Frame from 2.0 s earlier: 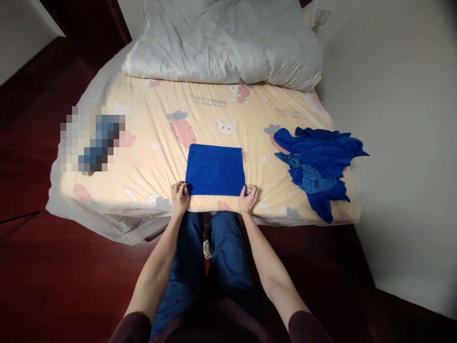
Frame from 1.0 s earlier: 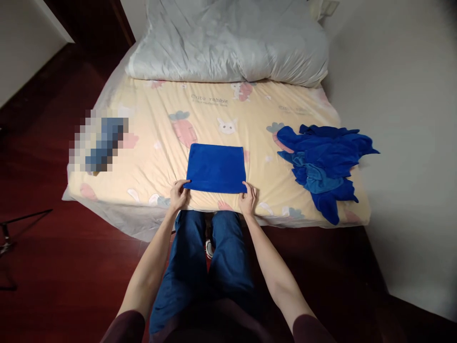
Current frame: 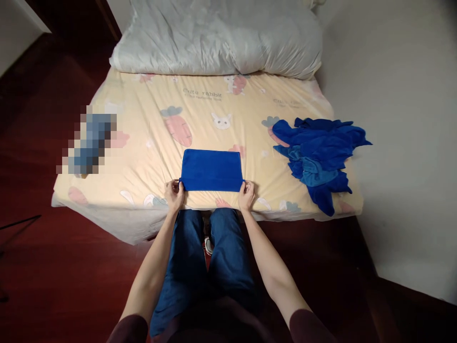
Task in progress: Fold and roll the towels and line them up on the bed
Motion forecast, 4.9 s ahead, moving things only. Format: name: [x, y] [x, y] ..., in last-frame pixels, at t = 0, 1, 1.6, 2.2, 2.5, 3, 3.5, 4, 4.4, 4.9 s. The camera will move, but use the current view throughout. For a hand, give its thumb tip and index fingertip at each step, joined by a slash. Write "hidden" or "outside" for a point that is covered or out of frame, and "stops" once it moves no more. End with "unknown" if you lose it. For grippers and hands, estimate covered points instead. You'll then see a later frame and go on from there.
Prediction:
royal blue towel: [212, 171] [213, 168] [211, 176] [212, 176] [212, 177] [213, 176] [214, 177] [212, 183] stops
left hand: [181, 182]/[180, 180] [185, 183]/[187, 178] [181, 181]/[178, 178] [179, 185]/[175, 176] [193, 191]/[191, 179] [186, 187]/[188, 177] [184, 183]/[184, 178] [179, 182]/[177, 177] [180, 183]/[178, 180] [202, 194]/[201, 179]
right hand: [245, 182]/[244, 181] [242, 186]/[240, 179] [244, 183]/[245, 181] [253, 185]/[251, 180] [240, 189]/[238, 181] [242, 190]/[239, 178] [242, 186]/[243, 180] [244, 184]/[243, 179] [243, 183]/[242, 179] [219, 189]/[217, 177]

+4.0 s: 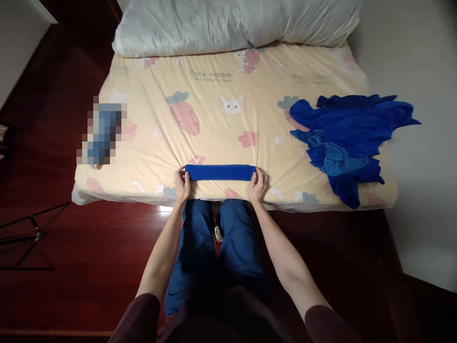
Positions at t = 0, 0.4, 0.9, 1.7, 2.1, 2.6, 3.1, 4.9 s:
royal blue towel: [221, 172] [221, 173] [219, 173] [215, 173] [217, 167] [143, 147] [94, 142] hidden
left hand: [187, 172]/[184, 167] [188, 174]/[185, 171] [210, 184]/[209, 169] [202, 174]/[199, 178] [196, 164]/[193, 165] [101, 144]/[98, 133] [53, 133]/[46, 136] [176, 213]/[179, 199]
right hand: [255, 173]/[254, 168] [254, 172]/[253, 168] [228, 179]/[225, 166] [238, 180]/[233, 170] [233, 182]/[232, 164] [140, 178]/[149, 164] [91, 169]/[97, 156] [326, 181]/[333, 174]

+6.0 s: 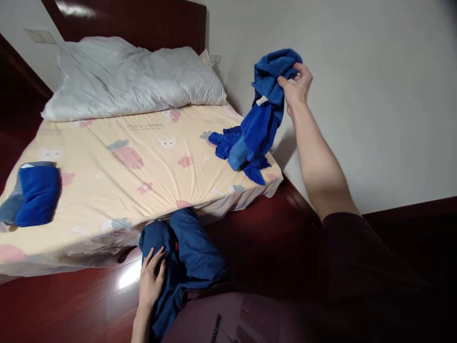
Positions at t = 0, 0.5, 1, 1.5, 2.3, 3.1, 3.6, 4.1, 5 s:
teal blue towel: hidden [240, 124] [240, 139] [240, 151] stops
royal blue towel with white tag: hidden hidden [228, 155] [230, 161] [185, 227] [156, 278] [156, 274] [144, 290] outside
left hand: [165, 261]/[167, 253] [161, 267]/[163, 258] [163, 264]/[164, 256] [167, 257]/[167, 251] [173, 269]/[161, 253] [111, 328]/[109, 324] [168, 302]/[171, 288] outside unknown

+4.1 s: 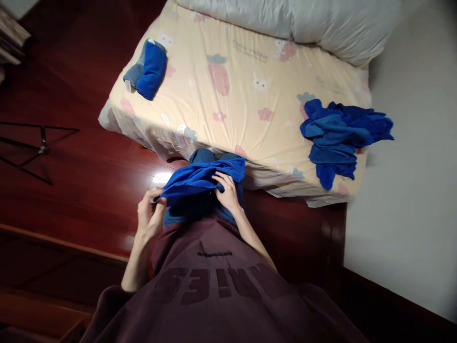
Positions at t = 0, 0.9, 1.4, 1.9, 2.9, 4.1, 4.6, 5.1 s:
royal blue towel with white tag: [200, 179] [163, 186] [152, 204] [161, 189] [211, 192] [218, 157] [250, 55] [231, 100]
left hand: [166, 198]/[166, 195] [16, 224]/[64, 220] outside/[28, 250] [106, 217]/[93, 219] [101, 191]/[114, 180] [105, 89]/[108, 97] outside [164, 94]/[168, 97]
right hand: [216, 186]/[212, 176] [192, 190]/[188, 186] [208, 170]/[202, 167] [233, 160]/[229, 161] [271, 207]/[268, 208] [332, 154]/[330, 154] [359, 74]/[362, 68] [289, 130]/[287, 130]

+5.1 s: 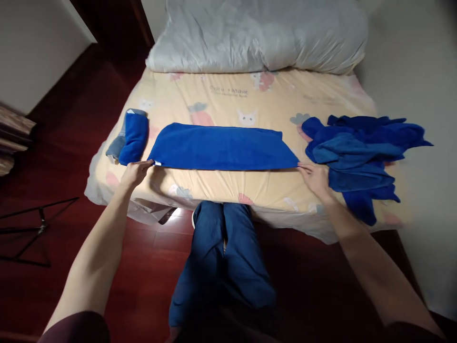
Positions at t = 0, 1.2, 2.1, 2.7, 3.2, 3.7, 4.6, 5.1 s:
royal blue towel with white tag: [223, 148] [224, 160] stops
left hand: [150, 164]/[155, 164] [216, 167]/[216, 156] [171, 170]/[161, 161] [222, 157]/[222, 146] [197, 142]/[193, 133] [176, 137]/[171, 128] [222, 212]/[221, 202] [230, 202]/[229, 195]
right hand: [299, 168]/[296, 167] [213, 170]/[212, 155] [287, 172]/[295, 165] [219, 161]/[217, 149] [254, 146]/[258, 136] [279, 140]/[285, 134] [243, 230]/[242, 213] [233, 234]/[240, 214]

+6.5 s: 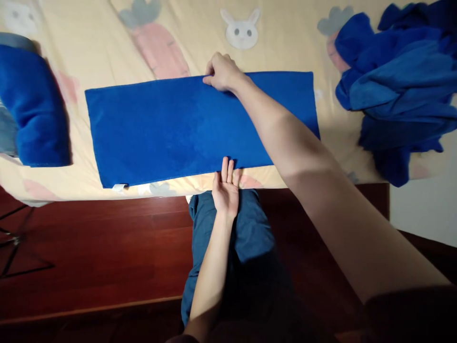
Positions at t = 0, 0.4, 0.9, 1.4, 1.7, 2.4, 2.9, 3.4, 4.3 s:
royal blue towel with white tag: [211, 128] [215, 124] [223, 119] hidden hidden hidden hidden [216, 151] [222, 155]
left hand: [216, 171]/[225, 161] [217, 171]/[224, 160] [215, 177]/[219, 177] unknown
right hand: [204, 82]/[210, 77] [206, 70]/[207, 59] [228, 7]/outside unknown

